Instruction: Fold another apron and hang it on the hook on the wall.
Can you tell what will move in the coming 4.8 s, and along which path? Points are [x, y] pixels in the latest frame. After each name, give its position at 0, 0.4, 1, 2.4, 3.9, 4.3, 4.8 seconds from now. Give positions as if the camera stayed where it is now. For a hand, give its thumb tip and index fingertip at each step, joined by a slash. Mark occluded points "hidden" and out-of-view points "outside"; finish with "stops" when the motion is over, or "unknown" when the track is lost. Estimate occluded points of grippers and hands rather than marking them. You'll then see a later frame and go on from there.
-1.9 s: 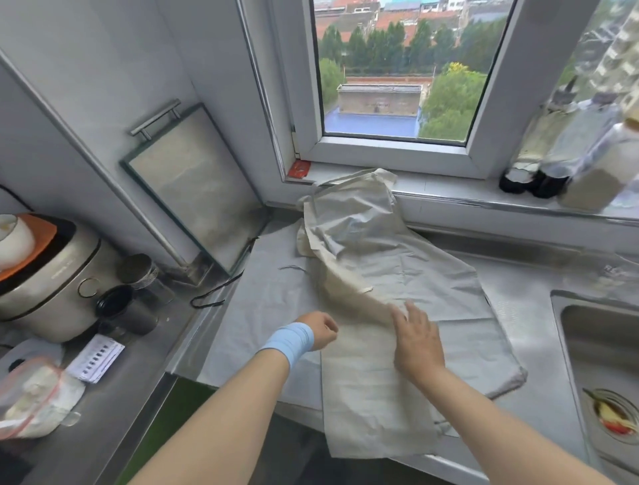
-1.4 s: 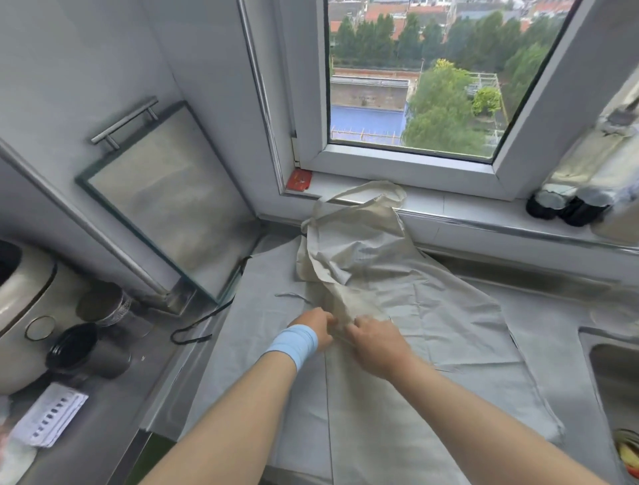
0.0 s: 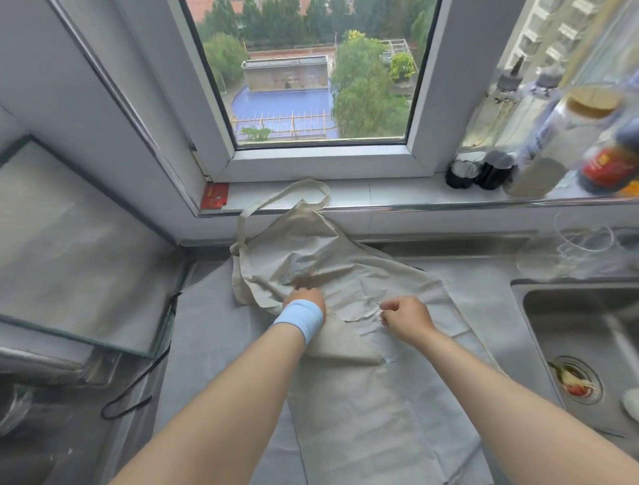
beige apron with COOKING print: [359, 345] [348, 334] [321, 314] [325, 319] [325, 336] [334, 355] [333, 362]
left hand: [312, 308]/[311, 295] [325, 293]/[332, 294] [250, 270]/[243, 278] [250, 272]/[248, 263] [317, 361]/[319, 334] [391, 452]/[373, 424] [367, 419]/[363, 437]
right hand: [387, 317]/[377, 312] [345, 298]/[348, 320] [257, 251]/[251, 250] [288, 298]/[276, 273] [371, 388]/[365, 362] [397, 406]/[385, 400] [410, 415]/[386, 391]

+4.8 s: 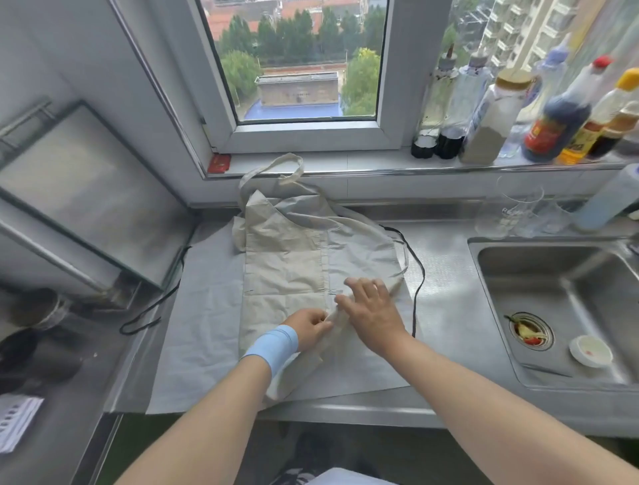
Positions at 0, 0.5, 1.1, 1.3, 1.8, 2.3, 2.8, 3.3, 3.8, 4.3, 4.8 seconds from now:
beige apron with COOKING print: [305, 280] [323, 294] [323, 295] [324, 293] [307, 298] [284, 295] [291, 282] [285, 271] [281, 267] [288, 264] [293, 271]
left hand: [329, 323]/[324, 332] [346, 358]/[351, 354] [356, 367]/[353, 338] [364, 371]/[360, 344] [323, 284]/[320, 307] [244, 323]/[241, 328] [305, 283]/[307, 285] [286, 241]/[289, 242] [242, 209]/[246, 211] [272, 218]/[283, 216] [289, 215]/[295, 213]
right hand: [366, 324]/[347, 305] [404, 390]/[404, 379] [405, 359]/[428, 332] [413, 352]/[430, 346] [304, 335]/[305, 327] [290, 326]/[292, 316] [351, 288]/[357, 282] [284, 232]/[284, 234] [302, 234]/[295, 236] [299, 223]/[287, 219] [330, 227]/[329, 218]

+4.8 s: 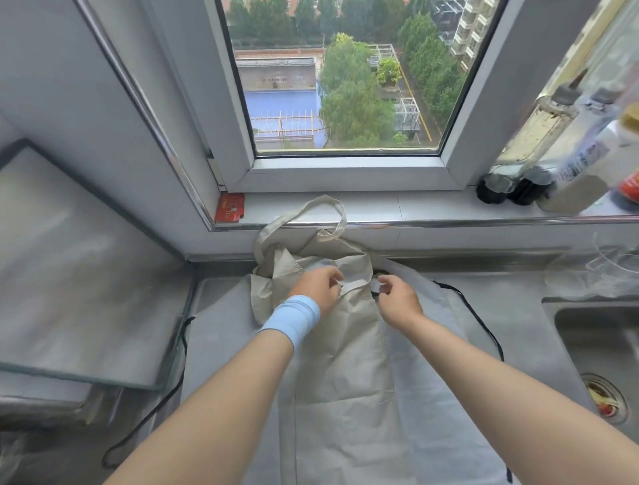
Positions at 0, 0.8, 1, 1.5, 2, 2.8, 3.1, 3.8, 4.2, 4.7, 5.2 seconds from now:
beige apron with COOKING print: [341, 360] [356, 342] [358, 345] [345, 360] [340, 400] [357, 453] outside [353, 407] [344, 399] [339, 382] [323, 368]
left hand: [335, 286]/[340, 280] [365, 247]/[371, 248] [363, 247]/[365, 242] [318, 410]/[324, 366] outside/[325, 473] outside outside [328, 427]/[338, 393] [312, 418]/[307, 380] [264, 317]/[269, 315] [278, 339]/[274, 342]
right hand: [384, 296]/[379, 280] [373, 296]/[375, 306] [383, 289]/[383, 297] [350, 395]/[348, 351] outside/[351, 473] outside outside [384, 392]/[366, 385] [363, 401]/[357, 395] [272, 284]/[285, 282] [269, 266]/[266, 267]

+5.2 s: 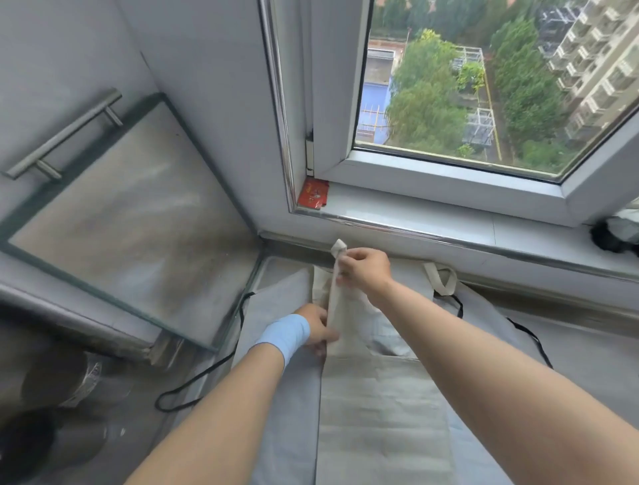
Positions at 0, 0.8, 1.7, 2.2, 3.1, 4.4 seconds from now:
beige apron with COOKING print: [377, 380] [393, 380] [413, 384] [401, 385] outside [391, 402]
left hand: [334, 337]/[330, 338] [408, 284]/[431, 285] [408, 313]/[425, 310] [398, 449]/[397, 436] outside [399, 389]/[391, 352]
right hand: [341, 261]/[338, 261] [428, 323]/[433, 330] [457, 355]/[456, 332] [425, 473]/[419, 430] outside [404, 379]/[398, 353]

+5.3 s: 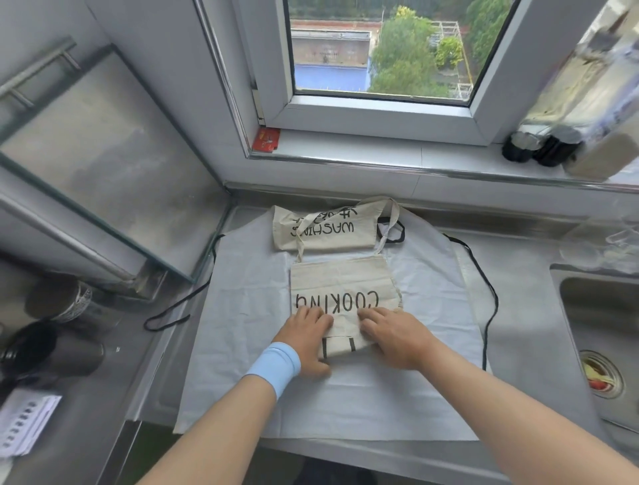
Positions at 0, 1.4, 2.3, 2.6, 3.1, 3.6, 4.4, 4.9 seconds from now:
beige apron with COOKING print: [342, 303] [352, 303] [350, 294] [349, 293] [352, 292] [347, 286] [350, 280] [348, 278]
left hand: [326, 368]/[328, 325] [334, 312]/[335, 290] [324, 313]/[323, 310] [321, 304]/[322, 297] [327, 320]/[334, 311] [319, 293]/[319, 290] [327, 297]/[338, 283] [326, 279]/[335, 276]
right hand: [373, 344]/[368, 331] [368, 297]/[366, 273] [369, 303]/[379, 311] [363, 301]/[373, 295] [372, 300]/[371, 301] [377, 285]/[380, 290] [367, 291]/[359, 275] [374, 272]/[366, 279]

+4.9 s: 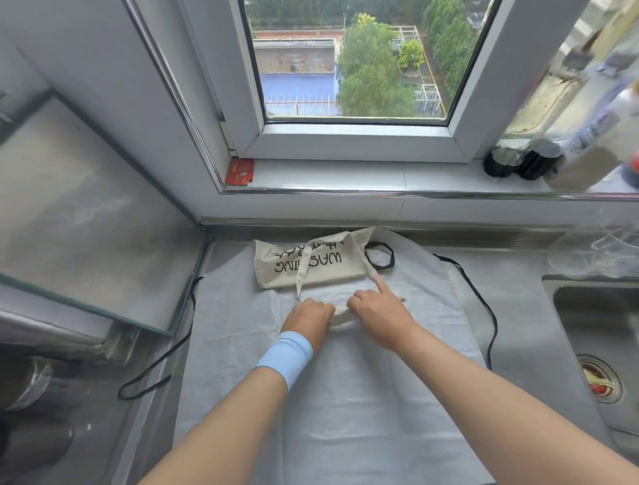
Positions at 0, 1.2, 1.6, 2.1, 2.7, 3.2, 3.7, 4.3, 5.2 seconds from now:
beige apron with COOKING print: [341, 314] [292, 325] [192, 317] [98, 266] [88, 144] [29, 151] [200, 369] [56, 246] [268, 380]
left hand: [319, 317]/[327, 312] [313, 367]/[323, 331] [215, 365]/[247, 288] [147, 317]/[182, 255] [133, 172]/[158, 178] [35, 159]/[73, 166] [176, 416]/[204, 386] [59, 310]/[81, 260] [260, 394]/[266, 378]
right hand: [369, 306]/[361, 312] [328, 277]/[308, 260] [201, 252]/[165, 246] [5, 244]/[47, 223] outside/[135, 91] [167, 205]/[192, 263] [173, 186]/[206, 214] [169, 260]/[166, 265] [278, 380]/[280, 383]

